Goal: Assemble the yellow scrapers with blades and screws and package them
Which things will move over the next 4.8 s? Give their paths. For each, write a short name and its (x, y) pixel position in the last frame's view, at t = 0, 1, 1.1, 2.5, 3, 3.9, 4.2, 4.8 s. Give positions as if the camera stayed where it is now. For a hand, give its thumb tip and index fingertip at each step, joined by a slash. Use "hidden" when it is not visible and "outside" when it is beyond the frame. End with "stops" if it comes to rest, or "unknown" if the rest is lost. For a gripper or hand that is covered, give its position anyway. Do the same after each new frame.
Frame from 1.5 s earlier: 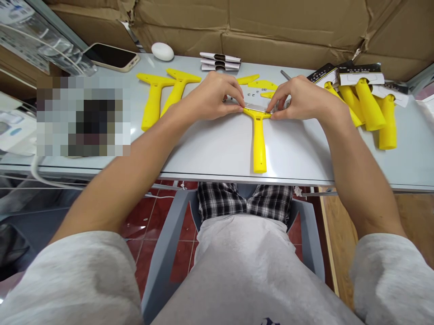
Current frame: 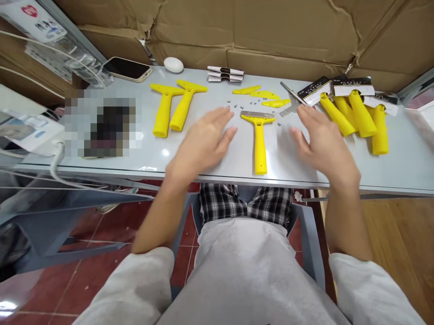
yellow blade cover plate: (275, 103) (275, 103) (275, 103) (269, 96) (270, 75) (258, 107) (258, 112) (258, 115)
left hand: (236, 126)/(236, 113) (239, 145)/(241, 131) (238, 145)/(240, 131) (238, 137)/(243, 125) (267, 100)/(257, 93) (245, 108)/(246, 103) (245, 115)/(246, 109) (244, 118)/(246, 114)
right hand: (288, 126)/(288, 109) (279, 149)/(283, 132) (279, 149)/(283, 132) (273, 99)/(275, 100) (270, 82)/(274, 85) (262, 117)/(267, 107) (265, 116)/(267, 111) (266, 118)/(267, 113)

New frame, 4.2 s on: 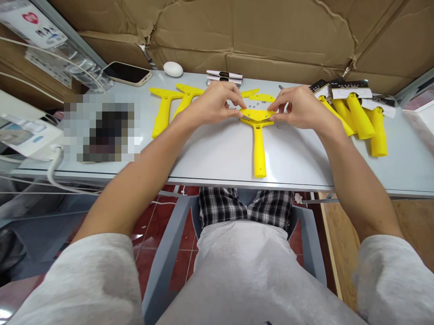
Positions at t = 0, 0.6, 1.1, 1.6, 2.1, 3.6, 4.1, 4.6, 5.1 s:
left hand: (244, 117)/(246, 111) (243, 120)/(245, 117) (246, 121)/(244, 119) (244, 122)/(245, 117) (244, 121)/(246, 120) (232, 145)/(233, 133) (234, 147)/(233, 133) stops
right hand: (265, 118)/(266, 114) (265, 120)/(266, 115) (266, 122)/(266, 117) (264, 123)/(266, 118) (264, 126)/(263, 122) (282, 146)/(284, 130) (285, 147)/(284, 132) (283, 150)/(284, 133) (282, 151)/(282, 135)

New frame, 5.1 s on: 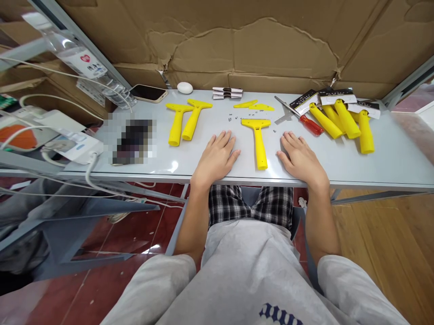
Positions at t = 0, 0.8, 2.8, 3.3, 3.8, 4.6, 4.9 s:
left hand: (236, 150)/(235, 138) (236, 150)/(234, 138) (247, 115)/(249, 115) (244, 113)/(245, 114) (245, 120)/(247, 121) (240, 120)/(247, 121) (235, 121)/(241, 125)
right hand: (278, 152)/(279, 138) (278, 152)/(280, 138) (269, 113)/(269, 110) (253, 108)/(253, 107) (248, 115)/(250, 115) (249, 121)/(250, 123) (251, 121)/(250, 124)

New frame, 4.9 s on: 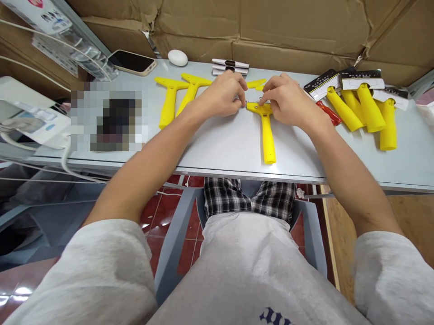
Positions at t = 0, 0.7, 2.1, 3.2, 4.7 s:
left hand: (239, 105)/(246, 109) (241, 104)/(253, 107) (245, 107)/(262, 106) (242, 109)/(259, 108) (241, 137)/(245, 123)
right hand: (259, 105)/(257, 109) (261, 104)/(256, 110) (258, 103)/(256, 107) (261, 104)/(259, 110) (286, 134)/(287, 125)

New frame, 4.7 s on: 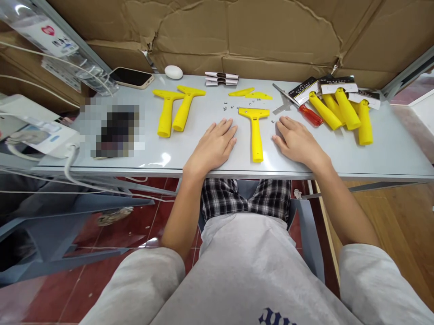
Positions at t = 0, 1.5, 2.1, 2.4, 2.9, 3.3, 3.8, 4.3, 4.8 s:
yellow scraper handle: (256, 133) (256, 134) (250, 134) (245, 134) (244, 134) (242, 135) (238, 138) (227, 144) (227, 144)
left hand: (233, 140)/(237, 128) (256, 117)/(249, 112) (253, 128)/(253, 116) (250, 130)/(249, 118) (250, 128)/(245, 118) (248, 129)/(244, 123) (249, 128)/(248, 128) (239, 126)/(231, 131) (240, 126)/(231, 135)
right hand: (275, 135)/(275, 128) (278, 122)/(269, 124) (280, 120)/(274, 122) (278, 120)/(273, 119) (279, 122)/(273, 122) (276, 124)/(270, 124) (268, 118)/(267, 120) (254, 120)/(258, 120) (250, 121)/(254, 121)

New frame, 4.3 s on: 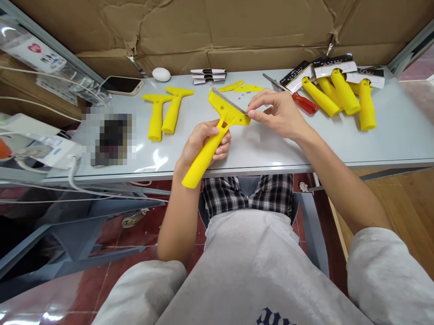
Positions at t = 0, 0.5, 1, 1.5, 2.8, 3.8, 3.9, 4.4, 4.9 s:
yellow scraper handle: (214, 142) (213, 143) (213, 143) (214, 144) (221, 131) (219, 124) stops
metal scraper blade: (230, 101) (229, 102) (229, 102) (231, 102) hidden (231, 85) stops
red-handled screwdriver: (292, 94) (292, 94) (292, 94) (292, 94) (292, 94) (293, 92) (297, 82) (305, 50) (319, 64)
left hand: (223, 122)/(218, 128) (223, 122)/(218, 132) (222, 123)/(218, 132) (223, 128)/(218, 136) (238, 118)/(228, 119) (233, 104)/(235, 102) (233, 103)/(234, 101) (232, 98)/(229, 104) (230, 113)/(224, 114)
right hand: (239, 114)/(247, 113) (234, 115)/(242, 115) (236, 117)/(243, 118) (236, 124)/(243, 121) (234, 112)/(248, 101) (302, 101)/(300, 90) (311, 86)/(307, 77) (331, 42)/(343, 41) (346, 43)/(361, 44)

